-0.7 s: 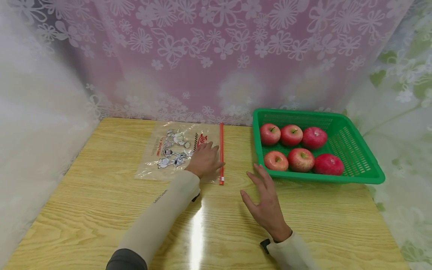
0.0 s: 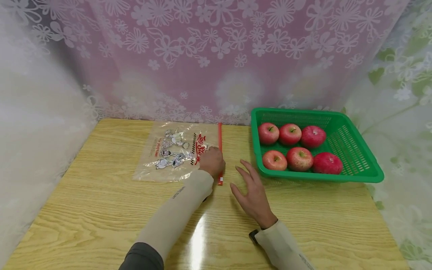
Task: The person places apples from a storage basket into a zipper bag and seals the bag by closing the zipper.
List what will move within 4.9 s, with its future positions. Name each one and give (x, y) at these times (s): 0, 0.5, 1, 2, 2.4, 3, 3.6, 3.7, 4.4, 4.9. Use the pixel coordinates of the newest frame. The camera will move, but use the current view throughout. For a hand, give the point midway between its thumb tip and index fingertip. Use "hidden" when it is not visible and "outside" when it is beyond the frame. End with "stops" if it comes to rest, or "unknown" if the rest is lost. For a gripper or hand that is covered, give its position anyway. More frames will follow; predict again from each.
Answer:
clear zipper bag with red seal: (181, 152) (181, 152) (181, 151) (182, 157) (181, 158) (181, 158) (179, 162) (177, 162) (176, 164) (178, 160)
left hand: (223, 157) (223, 154) (219, 151) (217, 155) (212, 155) (213, 153) (204, 147) stops
right hand: (238, 176) (236, 168) (233, 162) (224, 153) (222, 156) stops

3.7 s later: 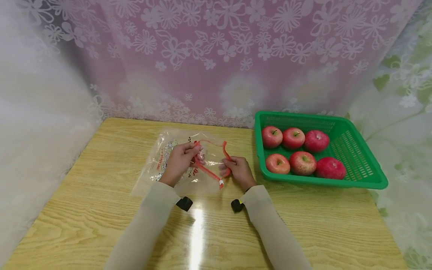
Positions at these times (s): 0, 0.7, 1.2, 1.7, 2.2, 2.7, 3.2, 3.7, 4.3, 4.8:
right hand: (227, 160) (227, 160) (227, 159) (227, 158) (230, 159) (234, 158) (253, 155) (305, 144) (341, 142) (342, 156)

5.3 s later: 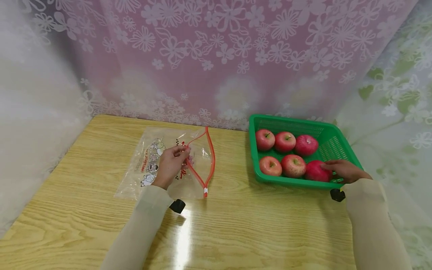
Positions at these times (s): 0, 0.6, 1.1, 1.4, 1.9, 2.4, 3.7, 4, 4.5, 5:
dark red oblong apple: (319, 172) (316, 171) (316, 171) (315, 172) (317, 170) (322, 165) (279, 149) (264, 148) (234, 152) (214, 158)
right hand: (327, 164) (325, 166) (325, 166) (324, 166) (327, 162) (334, 156) (291, 140) (273, 138) (245, 140) (223, 148)

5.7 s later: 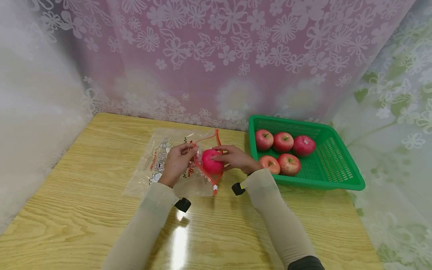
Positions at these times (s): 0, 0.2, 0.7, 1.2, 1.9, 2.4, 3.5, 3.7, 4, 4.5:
clear zipper bag with red seal: (175, 163) (175, 163) (173, 163) (172, 163) (172, 163) (172, 163) (173, 163) (174, 163) (177, 160) (184, 152)
dark red oblong apple: (213, 161) (211, 162) (198, 168) (197, 167) (197, 167) (197, 167) (197, 167) (196, 166) (195, 160) (176, 161)
left hand: (203, 147) (203, 146) (203, 147) (202, 147) (200, 147) (200, 146) (199, 147) (198, 145) (193, 139) (185, 129)
right hand: (216, 154) (214, 156) (211, 159) (219, 154) (228, 152) (226, 155) (222, 167) (223, 164) (223, 154) (222, 139)

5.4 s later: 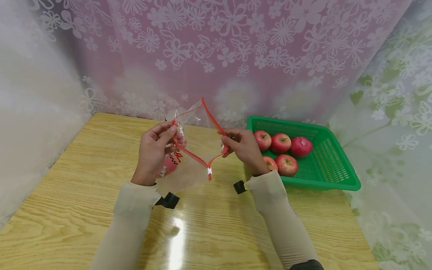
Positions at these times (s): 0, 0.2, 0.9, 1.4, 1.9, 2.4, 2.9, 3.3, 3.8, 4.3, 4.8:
clear zipper bag with red seal: (186, 152) (187, 153) (192, 156) stops
dark red oblong apple: (167, 164) (167, 167) (172, 171) stops
left hand: (183, 126) (185, 127) (192, 131) stops
right hand: (224, 136) (224, 138) (228, 144) (229, 144) (235, 142) (257, 140) (281, 140) (291, 144) (293, 151) (295, 157) (293, 160)

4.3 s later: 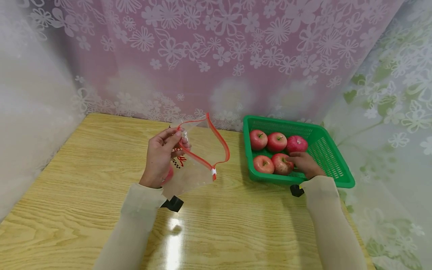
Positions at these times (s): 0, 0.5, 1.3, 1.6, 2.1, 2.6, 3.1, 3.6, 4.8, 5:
red-yellow apple: (282, 164) (282, 164) (282, 164) (282, 164) (283, 162) (286, 160) (288, 157) (284, 151) (244, 145) (236, 146)
right hand: (291, 155) (288, 159) (288, 159) (289, 158) (289, 157) (295, 153) (300, 148) (294, 142) (255, 133) (247, 134)

